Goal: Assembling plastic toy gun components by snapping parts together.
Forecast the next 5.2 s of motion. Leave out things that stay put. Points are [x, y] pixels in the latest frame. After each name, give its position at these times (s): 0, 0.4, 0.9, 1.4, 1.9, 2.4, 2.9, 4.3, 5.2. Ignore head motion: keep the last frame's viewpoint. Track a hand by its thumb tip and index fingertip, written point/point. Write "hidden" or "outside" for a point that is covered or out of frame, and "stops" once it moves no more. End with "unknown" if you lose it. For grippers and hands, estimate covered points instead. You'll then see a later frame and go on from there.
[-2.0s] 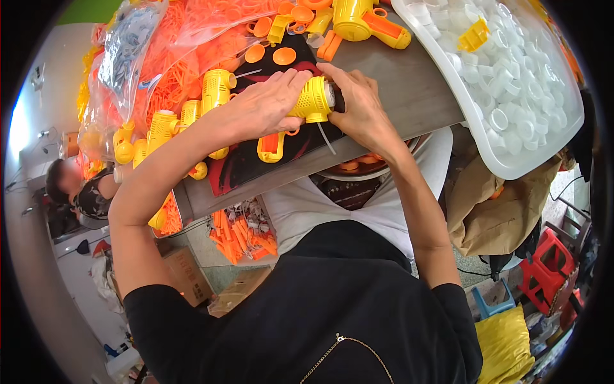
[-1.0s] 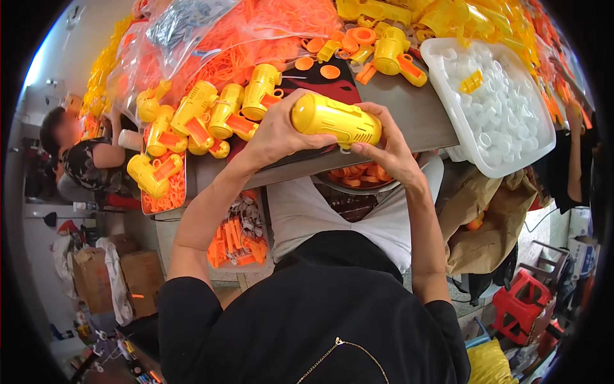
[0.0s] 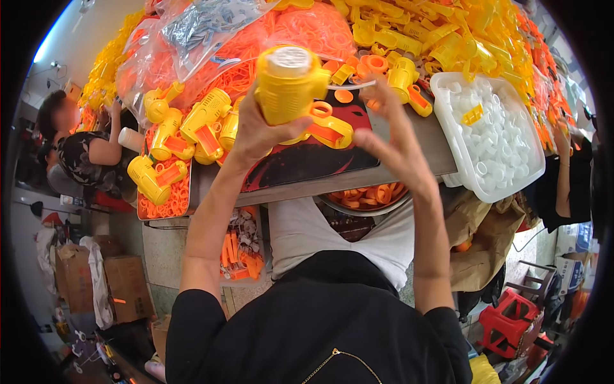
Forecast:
assembled yellow toy gun: [296, 96] [294, 109] [211, 96] [189, 90] [194, 90] stops
yellow gun shell cover half: [404, 79] [404, 79] [404, 79] [404, 79] [396, 84] [358, 94] [348, 94] [345, 131] [304, 67]
white motor mechanism with tube: hidden hidden hidden hidden hidden [363, 66] [351, 72] hidden [366, 128]
orange battery holder: [417, 98] [417, 98] [417, 98] [417, 98] [402, 101] [368, 127] [370, 133] [331, 145] [330, 139]
orange ring trigger: hidden hidden hidden hidden hidden [369, 113] hidden [343, 150] [342, 147]
left hand: [314, 124]/[300, 79] [307, 129]/[302, 93] [220, 99]/[198, 85] [189, 105]/[185, 75] [267, 115]/[269, 96] [366, 102]/[363, 83] [357, 116]/[358, 82] [359, 140]/[381, 127] [284, 96]/[296, 80]
right hand: [347, 140]/[359, 82] [335, 144]/[342, 119] [386, 152]/[384, 136] [395, 135]/[399, 118] [402, 117]/[409, 92] [374, 147]/[396, 119] [367, 152]/[376, 135] [377, 137]/[368, 126] [377, 126]/[372, 117]

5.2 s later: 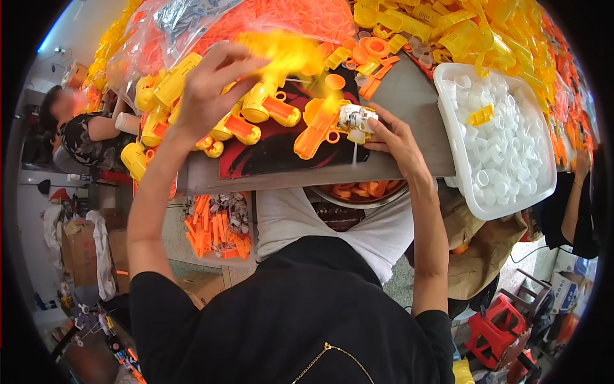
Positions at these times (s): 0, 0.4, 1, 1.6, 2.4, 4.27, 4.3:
yellow gun shell cover half: [281, 55] [396, 67] stops
yellow gun shell base half: [321, 113] [333, 115] [327, 94] [294, 55] [372, 131] hidden hidden
white motor mechanism with tube: [357, 120] [360, 116] [359, 105] [356, 85] [362, 89] stops
orange battery holder: [316, 130] [320, 130] [325, 120] [322, 86] [334, 78] stops
orange ring trigger: [333, 136] [338, 134] [338, 126] [412, 99] stops
left hand: [260, 86]/[271, 71] [343, 83]/[347, 62] [325, 101]/[322, 94] [264, 47]/[269, 43] [365, 151]/[358, 142] [331, 115]/[331, 100] [331, 115]/[331, 101]
right hand: [371, 118]/[369, 106] [373, 120]/[384, 100] [352, 116]/[362, 84] [347, 80]/[369, 59] [394, 150]/[398, 137] [379, 137]/[383, 120] [377, 122]/[383, 104]

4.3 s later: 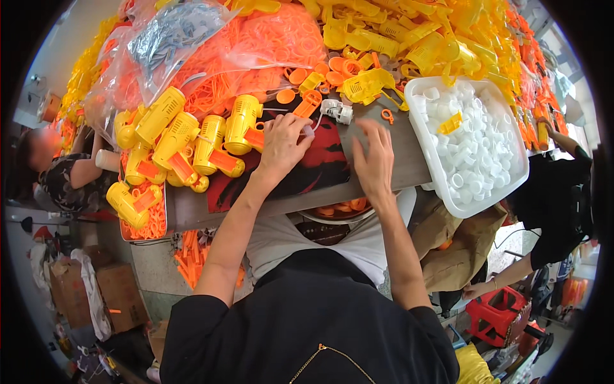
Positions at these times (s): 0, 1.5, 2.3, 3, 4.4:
yellow gun shell base half: hidden outside outside [310, 127] [309, 139]
white motor mechanism with tube: [337, 111] [366, 107] [346, 117] [396, 114] [382, 155]
orange battery holder: [308, 105] [332, 110] [358, 123] [392, 127] [380, 177]
left hand: [310, 137]/[309, 124] [308, 142]/[307, 129] outside [277, 142]/[286, 136] [316, 143]/[309, 112]
right hand: [355, 141]/[360, 123] [375, 81]/[379, 72] [356, 107]/[364, 100] [422, 89]/[435, 86] [344, 132]/[344, 130]

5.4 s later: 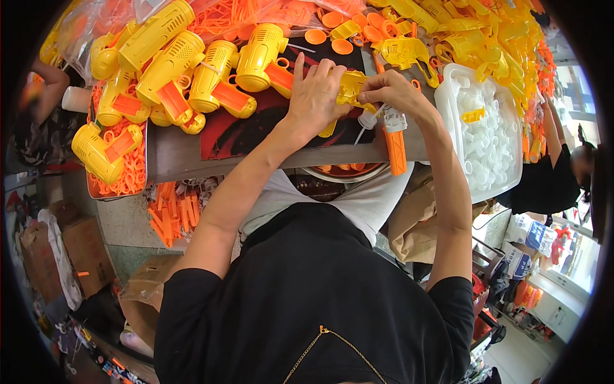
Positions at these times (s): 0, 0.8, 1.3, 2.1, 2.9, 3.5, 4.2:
yellow gun shell base half: [349, 91] [350, 90] [351, 90] [344, 74] [333, 72] stops
white motor mechanism with tube: [393, 119] [393, 120] [393, 116] [375, 98] [361, 84] [377, 99] [360, 81]
orange battery holder: [395, 151] [395, 153] [396, 150] [397, 123] [402, 114] [339, 99] [328, 91]
left hand: [346, 107]/[342, 72] [345, 107]/[345, 69] [347, 106]/[343, 73] [346, 94]/[348, 85] [371, 112]/[368, 63] [337, 97]/[328, 67] [330, 107]/[331, 89]
right hand: [360, 96]/[364, 101] [359, 99]/[362, 103] [360, 96]/[365, 99] [396, 134]/[409, 119] [413, 128]/[398, 111] [347, 125]/[368, 109] [381, 89]/[362, 71]

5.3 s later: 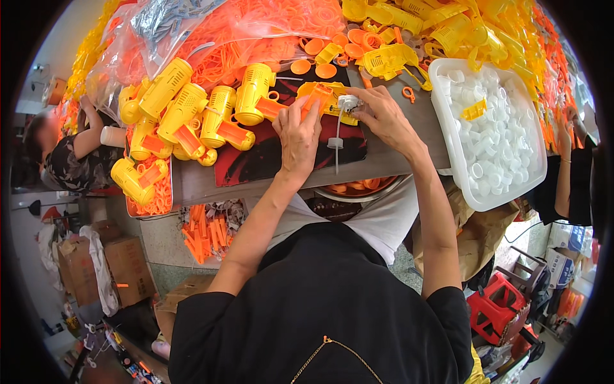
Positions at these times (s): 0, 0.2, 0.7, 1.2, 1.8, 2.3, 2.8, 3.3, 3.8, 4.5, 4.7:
yellow gun shell base half: [326, 96] [327, 97] [337, 106] [341, 114] [358, 115] [351, 124] [360, 107] [361, 109] [358, 109] [348, 108] [346, 111]
white motor mechanism with tube: [348, 103] [350, 102] [363, 118] [364, 113] [347, 114] [356, 116] [349, 96] [359, 99] [360, 98] [353, 95] [354, 98]
orange battery holder: [312, 104] [312, 103] [322, 111] [325, 111] hidden hidden [316, 132] [317, 131] [314, 134] [308, 134] [304, 137]
left hand: [317, 121]/[316, 102] [316, 123]/[317, 103] [326, 131]/[328, 112] [331, 116]/[338, 91] [344, 121]/[350, 96] [344, 122]/[359, 102] [345, 108]/[353, 81] [349, 109]/[364, 88] [348, 108]/[362, 87] [342, 106]/[350, 83] [340, 109]/[351, 89]
right hand: [357, 113]/[349, 91] [357, 113]/[352, 90] [370, 132]/[363, 102] [367, 114]/[370, 99] [353, 128]/[358, 121] [347, 145]/[351, 123] [356, 129]/[374, 90] [357, 126]/[374, 89] [355, 124]/[372, 87] [343, 121]/[367, 83] [342, 123]/[364, 86]

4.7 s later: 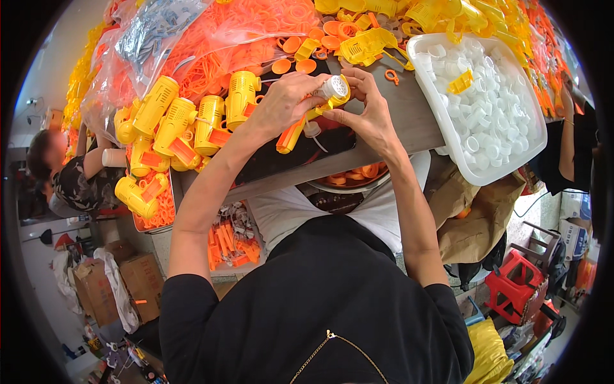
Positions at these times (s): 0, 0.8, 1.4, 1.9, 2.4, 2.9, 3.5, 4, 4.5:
yellow gun shell cover half: [368, 46] [368, 46] [368, 46] [368, 46] [368, 46] [368, 46] [368, 46] [358, 24] [310, 82]
yellow gun shell base half: [329, 103] [308, 103] [304, 106] [308, 108] [306, 108] [305, 105] [306, 103] [299, 120] [299, 120]
white motor mechanism with tube: [333, 88] [330, 101] [326, 102] [328, 102] [326, 104] [327, 103] [329, 104] [332, 112] [332, 112]
orange battery holder: [291, 133] [302, 113] [301, 120] [299, 111] [300, 135] [293, 112] [306, 116] [298, 137] [298, 137]
left hand: [322, 101]/[329, 80] [320, 145]/[319, 127] [326, 141]/[328, 126] [334, 126]/[343, 116] [314, 125]/[319, 113] [318, 126]/[325, 113] [317, 138]/[321, 109] [303, 122]/[293, 88] [312, 100]/[313, 60]
right hand: [325, 114]/[343, 75] [329, 105]/[340, 84] [333, 104]/[334, 88] [333, 105]/[332, 88] [328, 103]/[332, 89] [330, 102]/[333, 87] [330, 105]/[331, 88] [367, 47]/[360, 38] [359, 85]/[346, 74]

